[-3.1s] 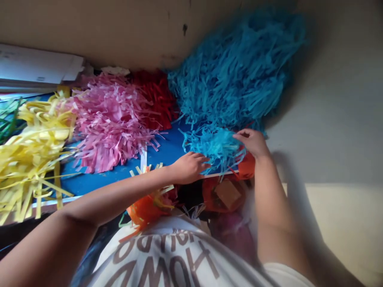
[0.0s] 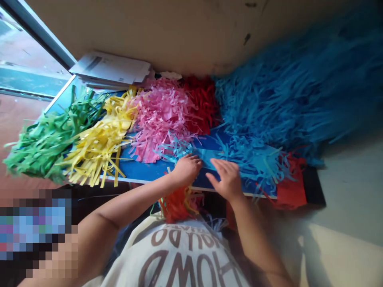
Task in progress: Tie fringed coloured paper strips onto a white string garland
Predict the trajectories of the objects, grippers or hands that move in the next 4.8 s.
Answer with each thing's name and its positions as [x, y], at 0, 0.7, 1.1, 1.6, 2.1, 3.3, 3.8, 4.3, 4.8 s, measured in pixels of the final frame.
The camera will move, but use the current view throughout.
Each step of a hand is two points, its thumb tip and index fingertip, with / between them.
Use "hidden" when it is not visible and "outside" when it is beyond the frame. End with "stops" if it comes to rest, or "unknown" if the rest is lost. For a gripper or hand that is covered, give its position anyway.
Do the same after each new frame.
light blue fringed paper strip: [206, 157] [201, 162] [199, 161] [199, 161] [202, 159] [199, 157] stops
left hand: [201, 171]/[201, 170] [191, 162]/[189, 162] [189, 161]/[186, 163] [190, 158]/[185, 161] [193, 161]/[195, 164] [191, 153]/[187, 156] [192, 158]/[194, 159] [193, 156]/[194, 157] [190, 156]/[189, 157]
right hand: [213, 171]/[213, 160] [209, 159]/[210, 162] [207, 158]/[210, 162] [208, 159]/[211, 161] [208, 162]/[207, 159] [210, 157]/[211, 160] [205, 160]/[205, 161] [203, 156]/[204, 156] [212, 157]/[213, 160]

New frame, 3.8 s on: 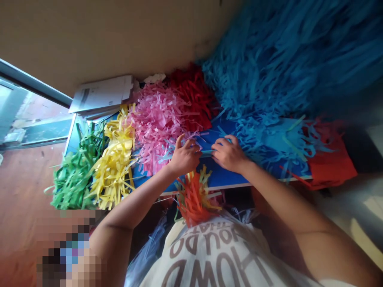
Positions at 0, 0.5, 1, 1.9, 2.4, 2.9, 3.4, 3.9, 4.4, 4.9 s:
light blue fringed paper strip: [206, 151] [206, 152] [208, 152] [205, 153] [206, 153] [210, 156] [211, 156] [208, 153] [211, 197] [201, 208]
left hand: [199, 157]/[202, 158] [200, 155]/[201, 155] [196, 156]/[195, 157] [195, 154]/[200, 156] [202, 154]/[202, 156] [198, 158]/[198, 158] [199, 156]/[200, 156] [204, 155]/[207, 156] [203, 183]/[207, 179] [208, 188]/[210, 184]
right hand: [213, 156]/[213, 157] [210, 152]/[211, 151] [220, 150]/[223, 153] [212, 150]/[212, 153] [208, 153]/[209, 152] [222, 154]/[224, 156] [223, 152]/[226, 153] [210, 154]/[211, 157] [207, 188]/[210, 184] [207, 183]/[214, 177]

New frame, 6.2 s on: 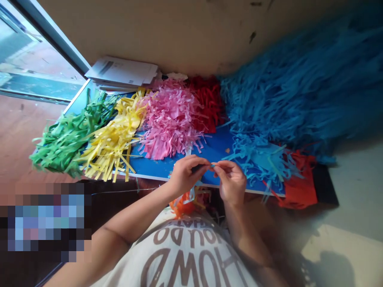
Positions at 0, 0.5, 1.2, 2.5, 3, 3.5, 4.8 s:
light blue fringed paper strip: [209, 168] [213, 174] [211, 174] [202, 179] [203, 183] [204, 190] [207, 179]
left hand: [210, 165]/[211, 167] [215, 173]/[211, 172] [219, 178]/[220, 174] [219, 186]/[222, 187] [222, 183]/[224, 183] [224, 179]/[216, 178] [212, 188]/[212, 185]
right hand: [216, 165]/[217, 164] [216, 173]/[219, 170] [226, 176]/[226, 178] unknown

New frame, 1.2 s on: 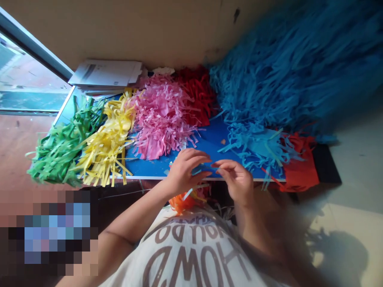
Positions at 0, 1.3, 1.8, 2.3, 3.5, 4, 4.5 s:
light blue fringed paper strip: [206, 167] [196, 173] [198, 178] [200, 184] [204, 173] [201, 173] [196, 171]
white string garland with paper tassels: [184, 200] [184, 200] [183, 200] [182, 200] [182, 193] [184, 195] [182, 184]
left hand: [212, 172]/[213, 167] [214, 179]/[216, 180] [217, 175]/[218, 175] [217, 172]/[211, 171] [207, 182]/[206, 179] [204, 183]/[204, 181] [206, 185]/[204, 184]

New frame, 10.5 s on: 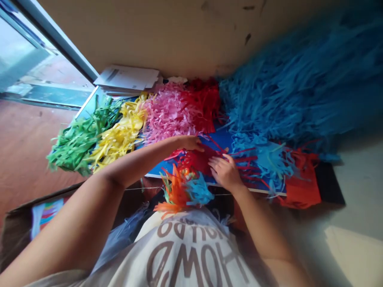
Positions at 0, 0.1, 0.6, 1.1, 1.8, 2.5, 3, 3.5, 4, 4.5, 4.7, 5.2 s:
left hand: [202, 153]/[198, 151] [198, 152]/[196, 146] [201, 164]/[202, 157] [200, 161]/[203, 154] [200, 152]/[195, 153] [202, 158]/[202, 158] [201, 158]/[201, 158] [196, 152]/[196, 155] [197, 151]/[195, 151] [203, 153]/[202, 155] [198, 151]/[198, 155] [194, 152]/[192, 153]
right hand: [210, 168]/[205, 165] [211, 167]/[207, 164] [232, 151]/[231, 148] [213, 159]/[211, 159] [217, 156]/[218, 160] [211, 162]/[211, 163] [212, 157]/[213, 158] [214, 154]/[215, 157] [213, 151]/[216, 154] [209, 152]/[209, 154] [210, 153]/[211, 156] [216, 154]/[218, 157]

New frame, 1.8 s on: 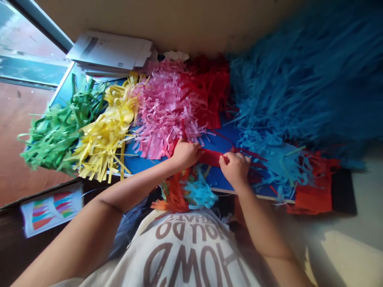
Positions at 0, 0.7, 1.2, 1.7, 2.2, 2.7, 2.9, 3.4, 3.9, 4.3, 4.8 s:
left hand: [204, 150]/[198, 150] [206, 160]/[206, 158] [204, 160]/[205, 158] [199, 152]/[198, 155] [200, 150]/[197, 149] [207, 154]/[206, 155] [202, 151]/[201, 155] [196, 151]/[194, 152] [200, 152]/[201, 153] [204, 152]/[202, 155] [197, 153]/[198, 154]
right hand: [223, 156]/[223, 160] [217, 164]/[216, 165] [218, 158]/[218, 159] [220, 154]/[220, 157] [219, 150]/[222, 153] [214, 152]/[214, 153] [216, 153]/[216, 156] [222, 154]/[224, 158] [220, 154]/[219, 155] [215, 153]/[216, 153] [221, 155]/[219, 158]

